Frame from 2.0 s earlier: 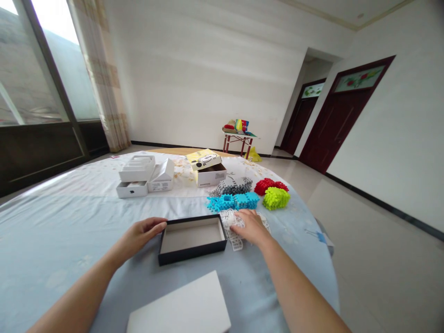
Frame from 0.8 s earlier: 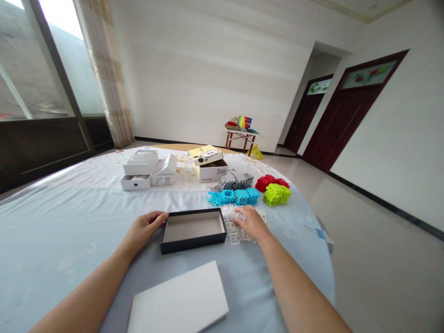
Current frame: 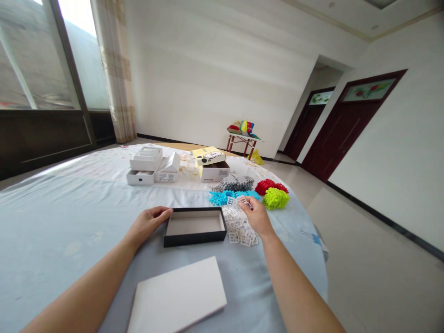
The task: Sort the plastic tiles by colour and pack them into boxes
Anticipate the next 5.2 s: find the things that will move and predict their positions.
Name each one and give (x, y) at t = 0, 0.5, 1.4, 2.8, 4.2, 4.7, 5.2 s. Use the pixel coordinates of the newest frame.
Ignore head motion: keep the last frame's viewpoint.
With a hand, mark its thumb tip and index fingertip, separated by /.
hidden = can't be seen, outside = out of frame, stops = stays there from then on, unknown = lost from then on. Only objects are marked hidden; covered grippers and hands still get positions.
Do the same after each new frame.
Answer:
handful of white plastic tiles: (239, 203) (195, 225) (195, 225) (195, 225) (195, 225) (195, 225) hidden
right hand: (240, 204)/(239, 201) (214, 210)/(211, 202) (236, 220)/(234, 215) (228, 212)/(224, 205) (230, 222)/(225, 213) (233, 212)/(230, 203) (230, 203)/(228, 196)

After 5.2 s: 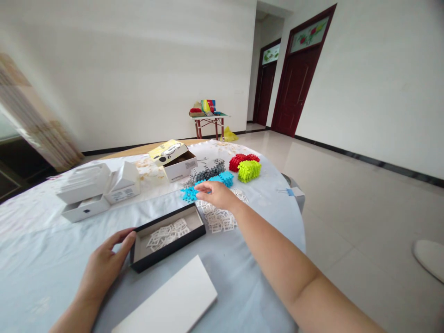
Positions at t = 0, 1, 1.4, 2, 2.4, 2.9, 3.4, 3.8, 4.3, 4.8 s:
handful of white plastic tiles: hidden (206, 206) (205, 206) (204, 200) (188, 223) (188, 223) hidden hidden hidden hidden
right hand: (198, 198)/(194, 191) (210, 209)/(201, 203) (211, 210)/(201, 203) (206, 202)/(198, 199) (185, 207)/(178, 197) (224, 194)/(226, 189) (220, 203)/(219, 198) (214, 206)/(217, 197) (214, 209)/(211, 202) (212, 204)/(208, 199)

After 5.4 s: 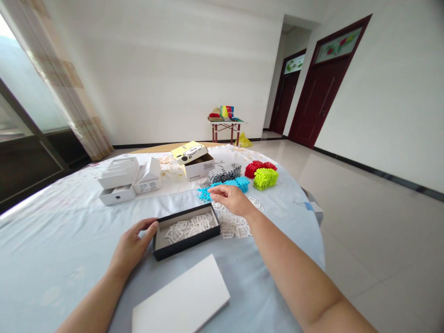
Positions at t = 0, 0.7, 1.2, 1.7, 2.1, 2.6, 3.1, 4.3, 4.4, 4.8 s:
handful of white plastic tiles: hidden hidden hidden (223, 213) (225, 214) (224, 197) hidden hidden hidden hidden
right hand: (211, 198)/(207, 193) (221, 210)/(215, 211) (217, 213)/(214, 213) (222, 222)/(217, 210) (224, 216)/(221, 214) (219, 199)/(218, 195) (211, 202)/(207, 194) (236, 206)/(235, 200) (235, 206)/(234, 201) (233, 205)/(229, 200)

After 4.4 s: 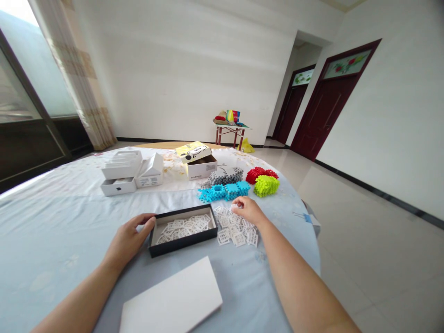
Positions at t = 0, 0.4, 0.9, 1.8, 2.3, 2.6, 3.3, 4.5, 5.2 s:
handful of white plastic tiles: (235, 207) (234, 207) (210, 206) hidden hidden hidden hidden hidden hidden
handful of white plastic tiles: hidden hidden hidden (225, 215) (225, 214) (230, 205) (212, 200) hidden hidden
right hand: (234, 210)/(233, 205) (232, 208)/(229, 203) (210, 210)/(207, 200) (222, 222)/(222, 211) (227, 217)/(222, 213) (226, 207)/(225, 205) (204, 204)/(203, 201) (218, 216)/(215, 208) (220, 220)/(219, 212)

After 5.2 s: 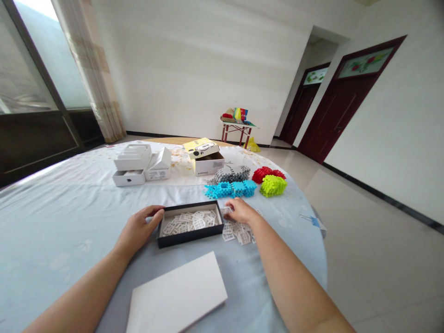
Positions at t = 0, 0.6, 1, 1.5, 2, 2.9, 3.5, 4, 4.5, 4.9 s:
handful of white plastic tiles: (227, 211) (226, 210) (230, 201) hidden hidden hidden hidden hidden hidden hidden
handful of white plastic tiles: hidden hidden hidden hidden hidden (229, 215) (237, 203) (218, 196) (209, 205) hidden
right hand: (225, 217)/(225, 208) (226, 218)/(224, 209) (228, 204)/(227, 200) (216, 203)/(213, 197) (229, 236)/(222, 214) (226, 221)/(223, 212) (236, 203)/(233, 200) (218, 195)/(216, 191) (208, 204)/(203, 195) (224, 199)/(220, 194)

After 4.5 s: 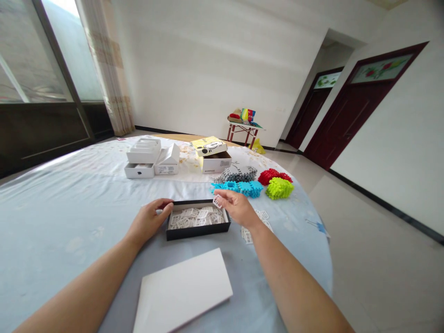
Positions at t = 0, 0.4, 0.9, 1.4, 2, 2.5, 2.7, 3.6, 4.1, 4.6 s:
handful of white plastic tiles: hidden hidden hidden hidden hidden (254, 212) (243, 207) (245, 205) (246, 204) (227, 194)
right hand: (217, 201)/(212, 192) (232, 198)/(228, 192) (264, 245)/(264, 218) (252, 235)/(249, 212) (265, 202)/(261, 199) (252, 209)/(254, 206) (239, 208)/(241, 205) (241, 209)/(238, 204) (245, 205)/(242, 200) (226, 194)/(225, 187)

